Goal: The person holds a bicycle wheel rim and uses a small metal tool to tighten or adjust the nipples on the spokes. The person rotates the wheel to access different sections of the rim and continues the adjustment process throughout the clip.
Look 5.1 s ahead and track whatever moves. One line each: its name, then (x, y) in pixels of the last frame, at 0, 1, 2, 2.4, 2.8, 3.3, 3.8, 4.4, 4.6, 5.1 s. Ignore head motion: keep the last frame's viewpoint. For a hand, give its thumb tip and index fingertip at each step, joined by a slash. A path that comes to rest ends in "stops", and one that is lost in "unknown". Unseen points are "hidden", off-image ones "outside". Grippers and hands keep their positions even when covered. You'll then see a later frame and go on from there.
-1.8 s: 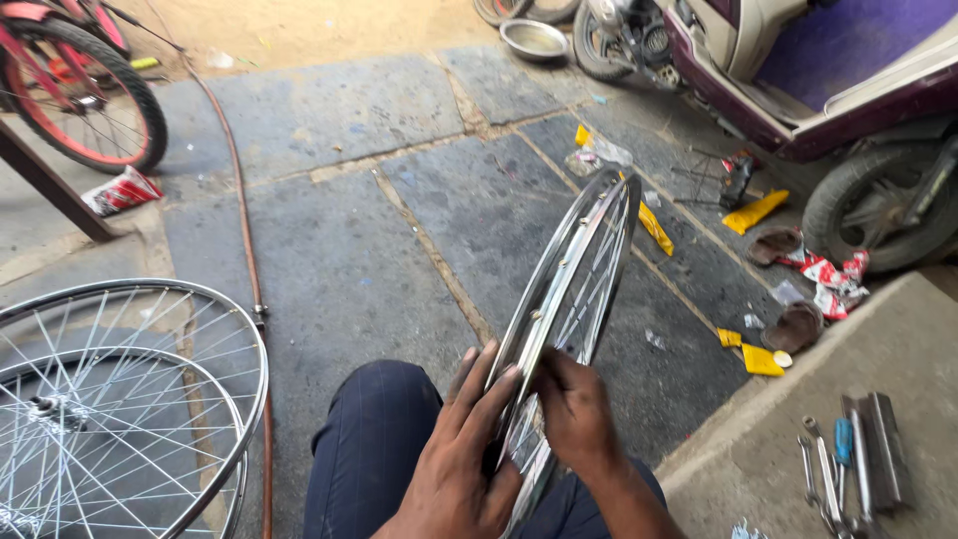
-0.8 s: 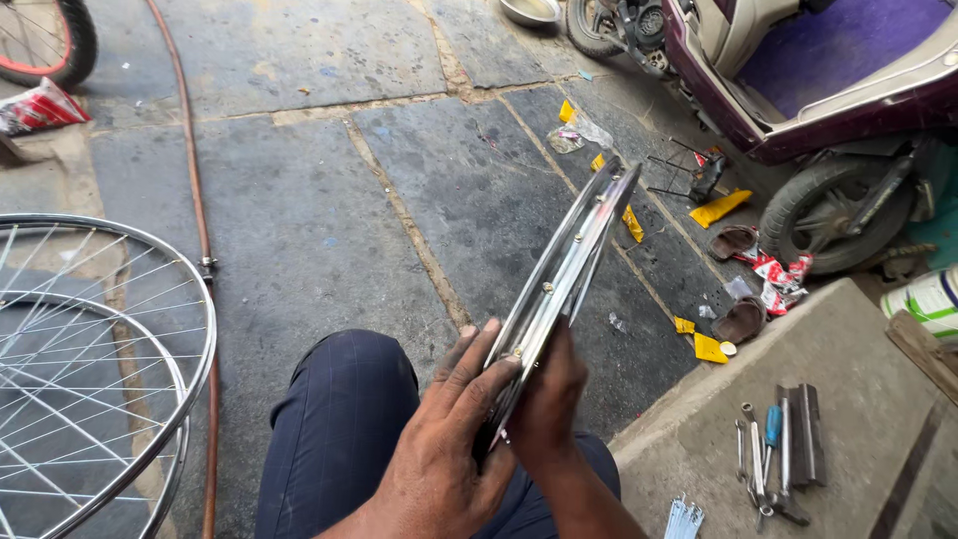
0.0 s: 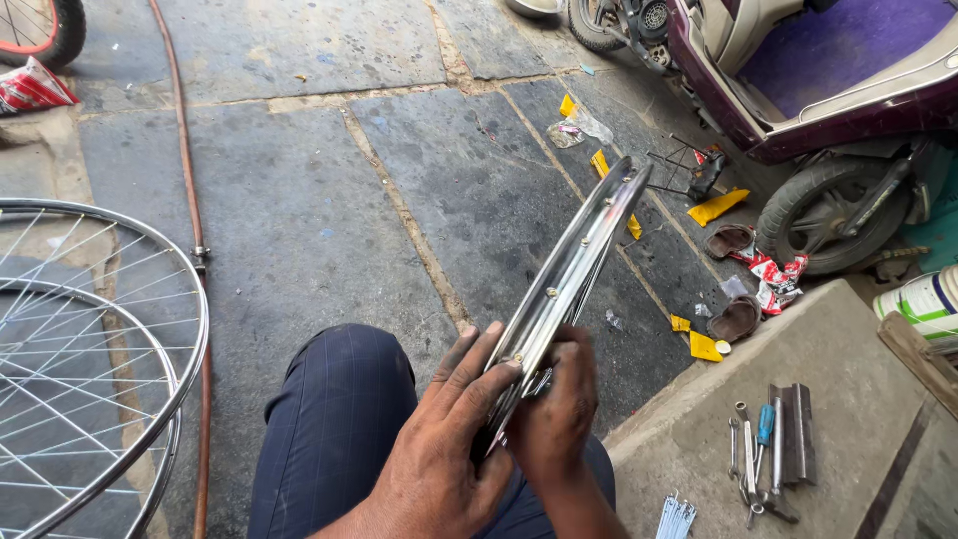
chrome spoked bicycle wheel: (563, 293) (543, 309) (560, 321) (580, 328) (573, 308) (581, 302) (582, 312) (571, 298) stops
small metal spoke key: (540, 382) (529, 384) hidden hidden (542, 357) (545, 348) (540, 353) (534, 359) (542, 349) (544, 354)
left hand: (489, 452)/(510, 368) (487, 442)/(499, 358) (495, 448)/(508, 355) (508, 445)/(524, 346) (502, 433)/(521, 352) (504, 433)/(526, 352) (497, 436)/(520, 355) (499, 429)/(516, 343) stops
right hand: (506, 365)/(533, 351) (505, 371)/(525, 354) (531, 363)/(524, 346) (510, 355)/(515, 326) (514, 342)/(531, 318) (514, 335)/(537, 311) (498, 342)/(509, 313) (511, 348)/(528, 314) (513, 342)/(521, 304) (516, 338)/(527, 315)

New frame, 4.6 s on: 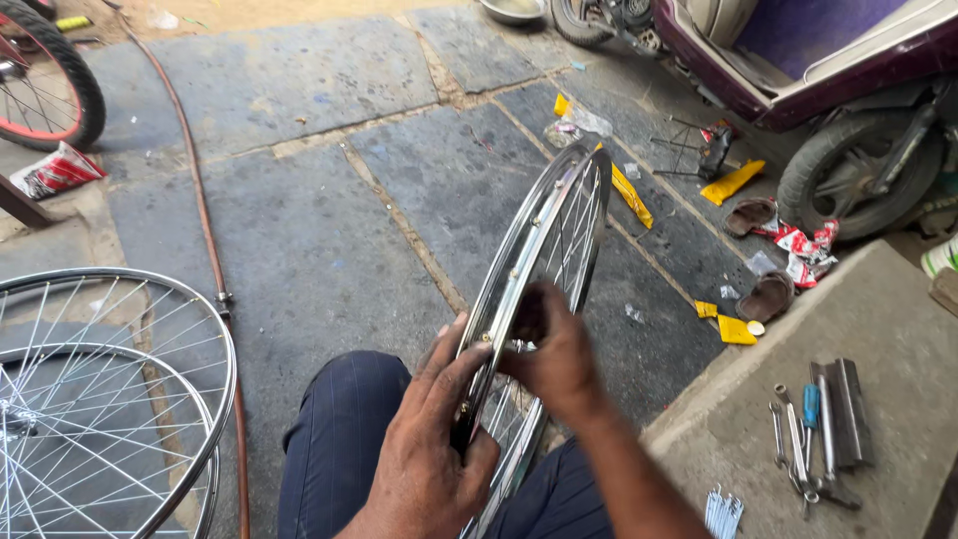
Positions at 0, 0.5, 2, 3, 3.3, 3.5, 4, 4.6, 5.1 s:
left hand: (472, 430)/(480, 342) (471, 432)/(478, 348) (469, 437)/(430, 335) (469, 435)/(437, 331) (466, 439)/(437, 335) stops
right hand: (490, 342)/(494, 303) (490, 338)/(498, 313) (506, 321)/(486, 308) (494, 352)/(500, 305) (472, 363)/(464, 319) (493, 359)/(495, 308) (495, 356)/(491, 321) (484, 362)/(482, 327) (499, 363)/(490, 326)

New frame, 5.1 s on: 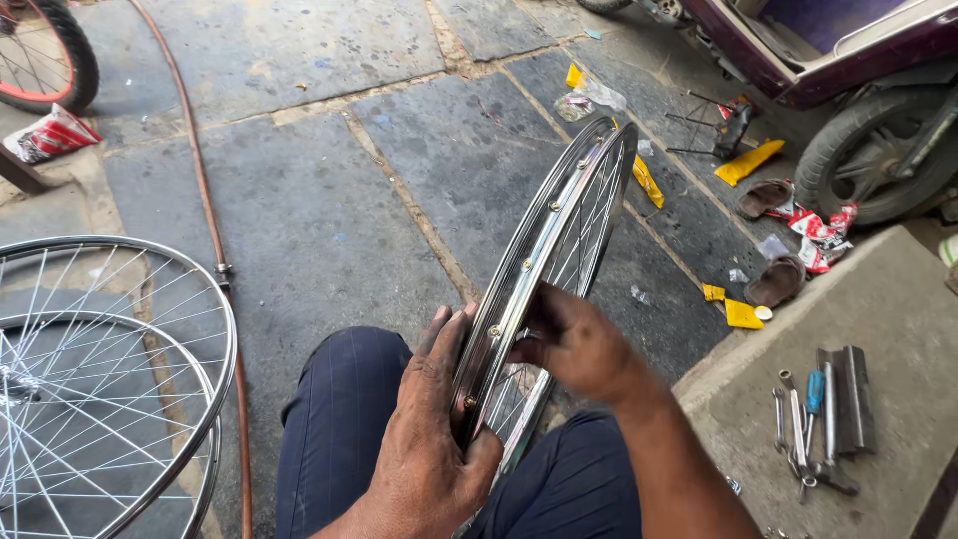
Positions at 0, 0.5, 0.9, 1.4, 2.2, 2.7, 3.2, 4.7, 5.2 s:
chrome spoked bicycle wheel: (542, 277) (542, 297) (556, 312) (566, 296) (584, 252) (640, 265) (705, 279) (490, 289) (486, 286)
small metal spoke key: (525, 334) (527, 381) (529, 358) (533, 328) hidden hidden hidden (489, 354) (492, 359)
left hand: (474, 428)/(445, 326) (464, 462)/(462, 383) (486, 441)/(496, 333) (484, 440)/(491, 328) (578, 389)/(586, 309) unknown
right hand: (510, 351)/(501, 313) (505, 367)/(512, 352) (521, 346)/(506, 320) (517, 352)/(530, 312) (576, 344)/(576, 311) unknown

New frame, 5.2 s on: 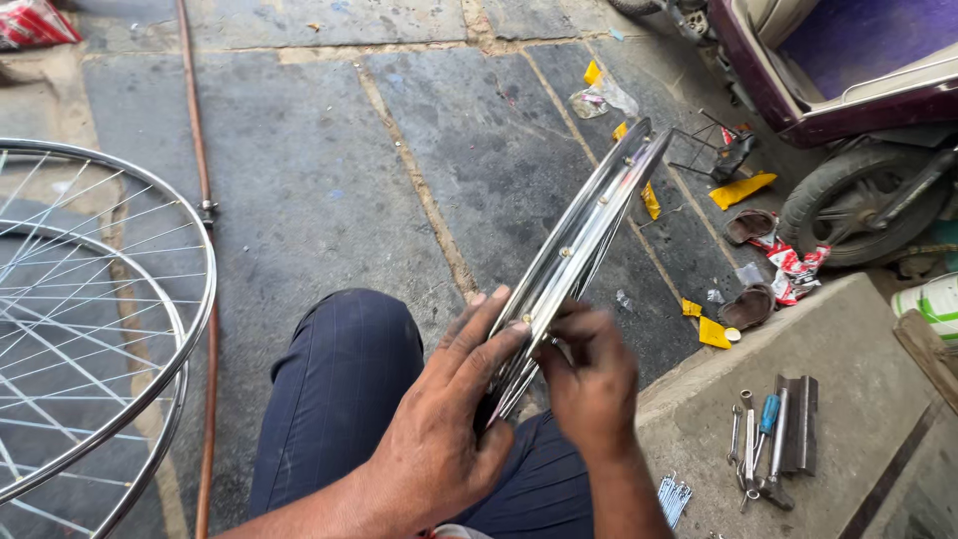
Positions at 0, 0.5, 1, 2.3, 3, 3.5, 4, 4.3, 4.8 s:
chrome spoked bicycle wheel: (572, 266) (573, 264) (574, 268) (604, 287) (605, 284) (606, 274) (609, 281) (616, 272) (617, 272)
small metal spoke key: (555, 343) (555, 335) (556, 338) (584, 357) (565, 340) (554, 329) (568, 329) stops
left hand: (497, 425)/(521, 329) (493, 427)/(520, 330) (497, 421)/(523, 327) (508, 427)/(536, 336) (541, 390)/(570, 294) (542, 384)/(555, 310) (528, 397)/(552, 315) stops
right hand: (544, 337)/(558, 317) (539, 333)/(549, 300) (535, 341)/(547, 323) (576, 329)/(588, 319) (536, 313)/(549, 283) (533, 317)/(549, 277) (541, 309)/(539, 280) (553, 305)/(572, 284) (529, 306)/(548, 272)

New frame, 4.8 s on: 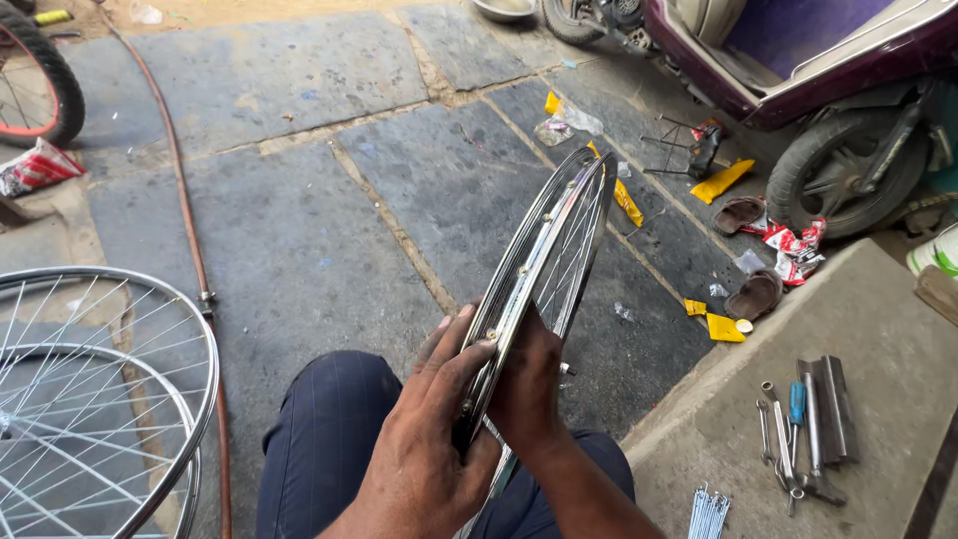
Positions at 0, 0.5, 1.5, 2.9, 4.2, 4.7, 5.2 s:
chrome spoked bicycle wheel: (542, 293) (538, 290) (537, 287) (530, 312) (538, 279) (543, 270) (528, 297)
small metal spoke key: (522, 353) (517, 353) (517, 357) (508, 417) hidden (532, 371) (513, 385)
left hand: (476, 431)/(482, 347) (479, 432)/(482, 347) (477, 435)/(482, 347) (453, 470)/(460, 392) (494, 407)/(489, 339) (489, 401)/(486, 347) (473, 454)/(479, 364)
right hand: (473, 341)/(483, 306) (496, 342)/(517, 318) (488, 345)/(505, 323) (492, 383)/(499, 365) (519, 363)/(535, 330) (520, 358)/(533, 320) (496, 370)/(493, 338)

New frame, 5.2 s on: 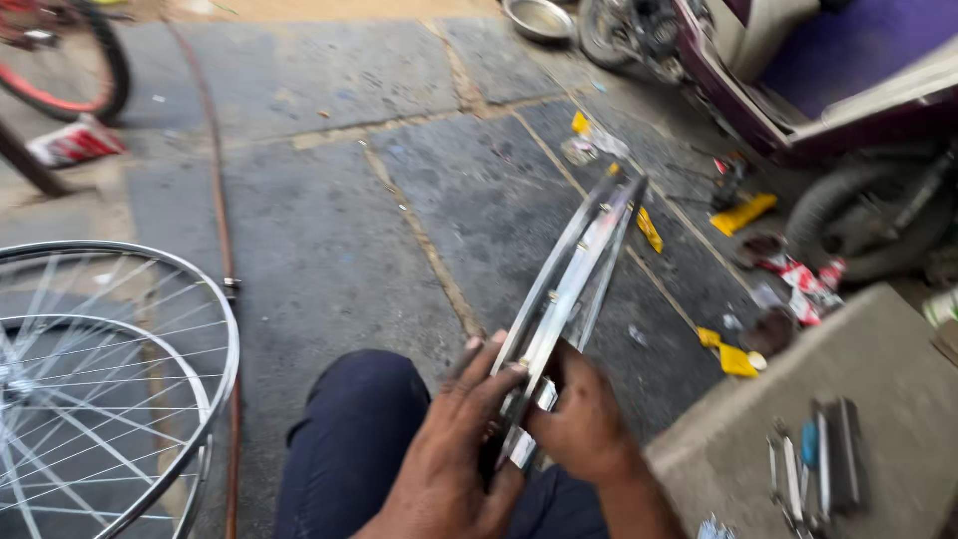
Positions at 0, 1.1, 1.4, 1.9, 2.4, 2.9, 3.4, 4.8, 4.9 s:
left hand: (505, 461)/(518, 372) (503, 467)/(521, 372) (501, 469)/(517, 372) (494, 472)/(512, 374) (503, 474)/(517, 378) (507, 476)/(517, 382) (504, 471)/(508, 380) (516, 442)/(531, 338) (509, 442)/(527, 339)
right hand: (529, 377)/(528, 344) (536, 384)/(540, 348) (521, 384)/(545, 364) (514, 381)/(516, 344) (519, 378)/(548, 363) (507, 365)/(515, 334) (521, 365)/(544, 368) (536, 351)/(552, 330) (516, 346)/(534, 318)

